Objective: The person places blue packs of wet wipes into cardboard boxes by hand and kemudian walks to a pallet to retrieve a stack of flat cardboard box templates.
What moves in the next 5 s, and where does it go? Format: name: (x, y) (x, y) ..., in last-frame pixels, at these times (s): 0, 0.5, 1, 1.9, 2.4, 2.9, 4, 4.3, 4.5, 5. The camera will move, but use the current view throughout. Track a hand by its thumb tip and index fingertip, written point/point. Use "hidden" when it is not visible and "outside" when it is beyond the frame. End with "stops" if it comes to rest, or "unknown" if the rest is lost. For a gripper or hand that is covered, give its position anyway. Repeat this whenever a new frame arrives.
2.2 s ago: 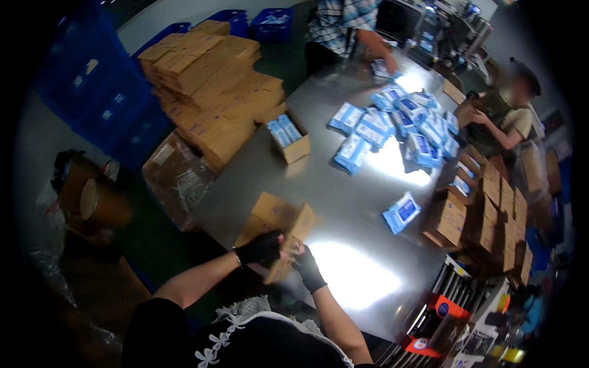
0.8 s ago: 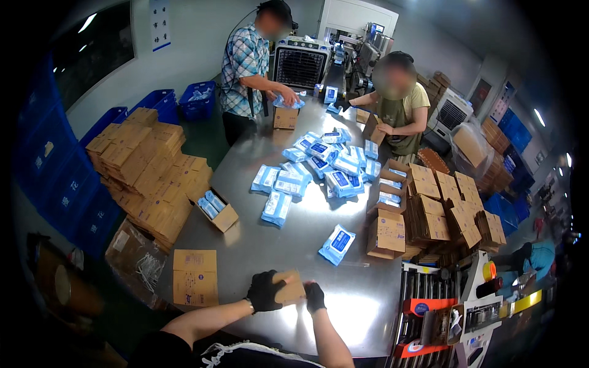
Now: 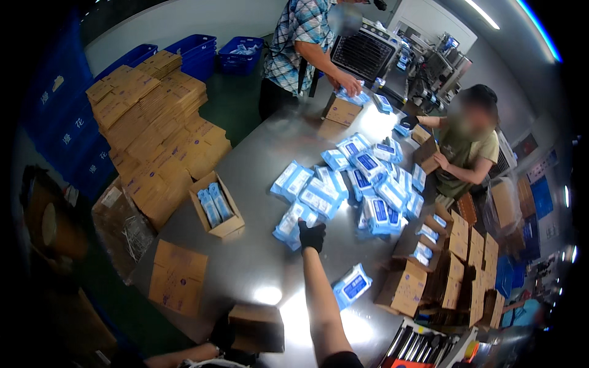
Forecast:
small brown cardboard box: (257, 328) (260, 324) (275, 328) (286, 345) outside outside hidden hidden hidden hidden
bunch of blue wet wipe packs: (302, 221) (307, 202) (296, 323) (286, 353) hidden hidden hidden hidden hidden hidden
small brown cardboard box: (178, 278) (178, 278) (178, 278) (178, 278) (178, 278) (176, 280) (262, 341) (276, 348) (293, 343) (277, 326)
left hand: (240, 326)/(237, 320) (240, 329)/(238, 325) (268, 318)/(270, 312) (277, 354)/(276, 343) outside/(339, 365) (171, 292)/(156, 281) (249, 329)/(249, 322) (285, 332)/(293, 326) (282, 350)/(302, 331) (242, 311)/(239, 295)
right hand: (298, 222)/(317, 227) (309, 211)/(311, 191) (297, 332)/(310, 314) (278, 357)/(284, 348) (312, 366)/(326, 357) (353, 367)/(369, 359) (283, 339)/(295, 329) (288, 349)/(288, 345) (313, 329)/(310, 329) (255, 325)/(262, 326)

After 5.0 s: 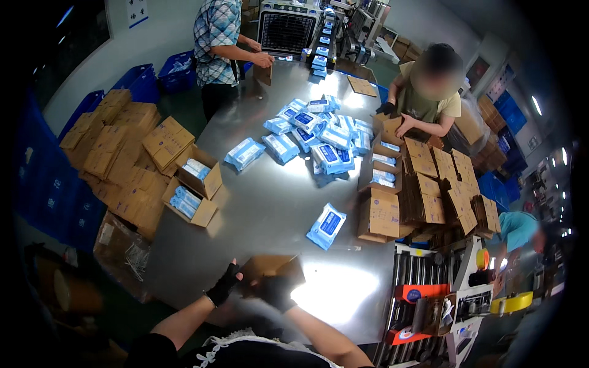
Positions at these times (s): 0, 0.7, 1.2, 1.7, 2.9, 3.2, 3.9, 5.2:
small brown cardboard box: (271, 275) (256, 281) (263, 293) (272, 288) (285, 296) (323, 314) (405, 315) hidden
bunch of blue wet wipe packs: (327, 158) (314, 162) (289, 195) (287, 257) hidden hidden hidden hidden
small brown cardboard box: (380, 214) (380, 214) (380, 214) (380, 214) (380, 214) (380, 214) (359, 276) (350, 311)
left hand: (239, 273)/(235, 262) (236, 291)/(231, 285) (243, 296)/(238, 288) (254, 277)/(252, 274) (275, 286)/(273, 281) (310, 313)/(309, 296) (364, 265)/(352, 262) (326, 306)/(329, 296)
right hand: (254, 282)/(261, 284) (311, 156)/(325, 155) (282, 203)/(307, 188) (285, 275)/(304, 243) (283, 299)/(285, 287) (308, 332)/(318, 311) (376, 289)/(380, 284) (335, 312)/(345, 297)

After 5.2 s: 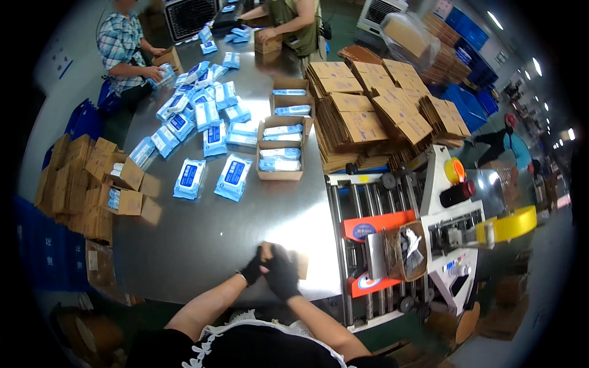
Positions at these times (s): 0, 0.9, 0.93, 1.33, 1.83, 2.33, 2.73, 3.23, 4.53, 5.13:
small brown cardboard box: (280, 161) (287, 162) (288, 163) (284, 240) (257, 270) (282, 270) (324, 275) (351, 259) hidden hidden
small brown cardboard box: (283, 132) (293, 131) (295, 133) (284, 206) (258, 232) (258, 232) (258, 232) (253, 232) (355, 257) hidden
small brown cardboard box: (292, 109) (299, 112) (301, 114) (295, 179) (269, 199) (269, 199) (269, 199) (269, 199) (263, 200) (243, 236)
small brown cardboard box: (290, 90) (294, 92) (296, 93) (286, 149) (262, 167) stops
left hand: (266, 261)/(271, 250) (291, 106)/(288, 100) (292, 106)/(288, 102) (286, 165)/(282, 166) (241, 272)/(229, 269) (275, 285)/(270, 268) (302, 271)/(290, 260) (232, 233)/(221, 229) (245, 198)/(238, 195) (240, 246)/(226, 238)
right hand: (258, 266)/(265, 247) (286, 150)/(287, 143) (287, 150)/(289, 143) (287, 227)/(290, 224) (281, 274)/(289, 273) (297, 267)/(299, 267) (296, 268)/(301, 258) (294, 246)/(303, 239) (321, 245)/(330, 233) (250, 226)/(254, 225)

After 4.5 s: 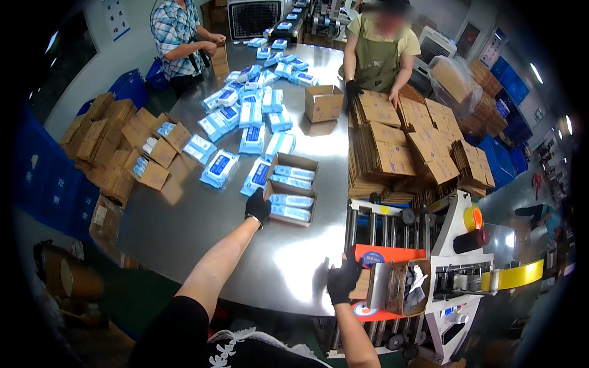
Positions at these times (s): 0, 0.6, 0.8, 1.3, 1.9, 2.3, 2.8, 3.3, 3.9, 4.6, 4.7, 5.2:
small brown cardboard box: (290, 206) (261, 233) (254, 235) (351, 281) hidden hidden hidden hidden hidden hidden hidden hidden
small brown cardboard box: (294, 174) (294, 174) (294, 174) (297, 176) (259, 257) (273, 257) (284, 269) (358, 280) hidden hidden hidden hidden
left hand: (274, 200)/(268, 195) (255, 243)/(244, 231) (258, 240)/(249, 222) (291, 195)/(291, 185) (250, 277)/(250, 265) (265, 261)/(269, 241) (273, 270)/(281, 247) (341, 272)/(346, 265) (288, 276)/(287, 275) outside outside outside
right hand: (332, 263)/(343, 253) (271, 226)/(275, 227) (254, 229)/(258, 216) (335, 290)/(350, 275) (251, 283)/(258, 271) (265, 267)/(271, 260) (257, 273)/(268, 257) (339, 287)/(343, 273) outside outside outside outside

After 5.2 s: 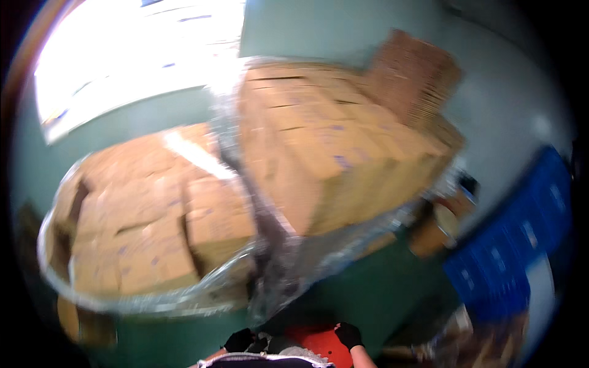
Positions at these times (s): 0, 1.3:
left hand: (253, 335)/(252, 332) (378, 79)/(377, 87)
right hand: (333, 329)/(335, 328) (427, 110)/(419, 106)

